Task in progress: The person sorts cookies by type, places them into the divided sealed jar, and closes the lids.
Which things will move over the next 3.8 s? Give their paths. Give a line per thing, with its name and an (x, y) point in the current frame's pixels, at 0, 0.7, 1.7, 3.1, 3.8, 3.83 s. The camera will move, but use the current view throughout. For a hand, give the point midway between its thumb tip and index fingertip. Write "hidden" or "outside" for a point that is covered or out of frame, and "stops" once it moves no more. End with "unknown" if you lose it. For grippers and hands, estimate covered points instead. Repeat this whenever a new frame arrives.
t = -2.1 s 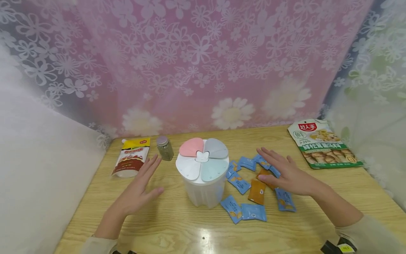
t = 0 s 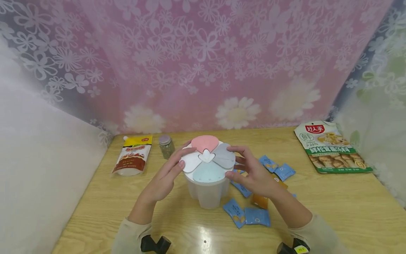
blue cookie packet: (257, 217) (257, 217) (257, 217) (256, 213) (255, 201) (254, 200)
right hand: (231, 161) (231, 162) (250, 179) (258, 215) (258, 202) (257, 201)

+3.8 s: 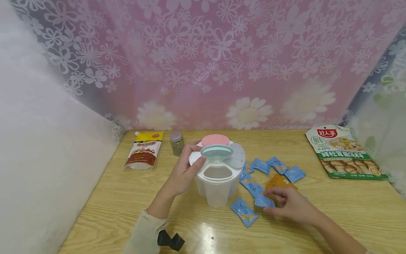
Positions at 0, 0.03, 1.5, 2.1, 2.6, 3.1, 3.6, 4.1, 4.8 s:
blue cookie packet: (265, 201) (264, 200) (252, 166) (233, 163) (224, 166) hidden hidden hidden hidden
right hand: (267, 202) (267, 201) (253, 169) (240, 165) (234, 170) (235, 169) (242, 170) (255, 178) (259, 190)

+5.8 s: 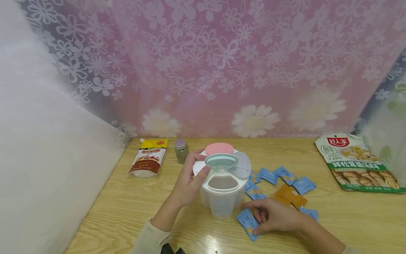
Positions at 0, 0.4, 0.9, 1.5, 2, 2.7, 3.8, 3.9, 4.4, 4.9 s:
blue cookie packet: (249, 224) (251, 223) (253, 218) (260, 213) (266, 198) (248, 174) hidden hidden hidden hidden
right hand: (251, 219) (255, 218) (259, 213) (265, 208) (272, 194) (257, 175) (252, 179) (257, 178) (264, 180) (264, 179)

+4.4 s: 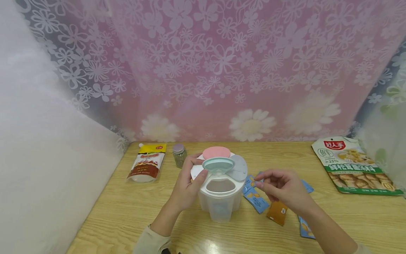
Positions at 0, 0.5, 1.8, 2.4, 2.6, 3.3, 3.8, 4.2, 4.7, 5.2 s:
blue cookie packet: (257, 201) (257, 201) (257, 201) (258, 198) (259, 199) (262, 198) (262, 191) (266, 182) (261, 172) (237, 168)
right hand: (261, 183) (262, 182) (257, 193) (257, 196) (258, 198) (263, 190) (265, 185) (270, 179) (262, 169) (238, 170)

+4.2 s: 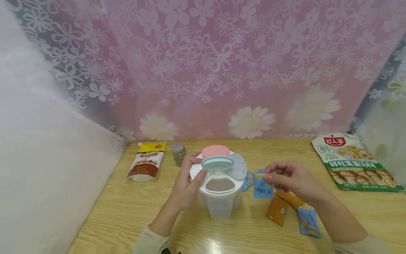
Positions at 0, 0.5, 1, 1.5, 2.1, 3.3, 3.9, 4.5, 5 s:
blue cookie packet: (263, 186) (252, 178) (226, 176) hidden hidden hidden hidden hidden hidden
right hand: (270, 177) (262, 168) (237, 169) (234, 175) (249, 170) (252, 174) (249, 177) (251, 182) (251, 183)

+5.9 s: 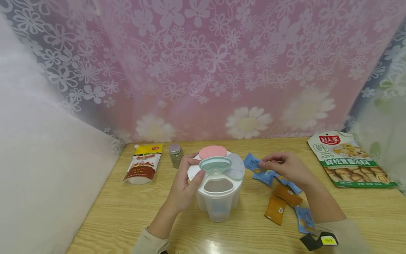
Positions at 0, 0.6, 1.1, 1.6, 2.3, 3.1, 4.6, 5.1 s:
blue cookie packet: (253, 164) (262, 155) (253, 160) (237, 175) (225, 177) hidden hidden hidden
right hand: (264, 164) (278, 158) (268, 162) (249, 174) (241, 180) (253, 170) (269, 166) (267, 172)

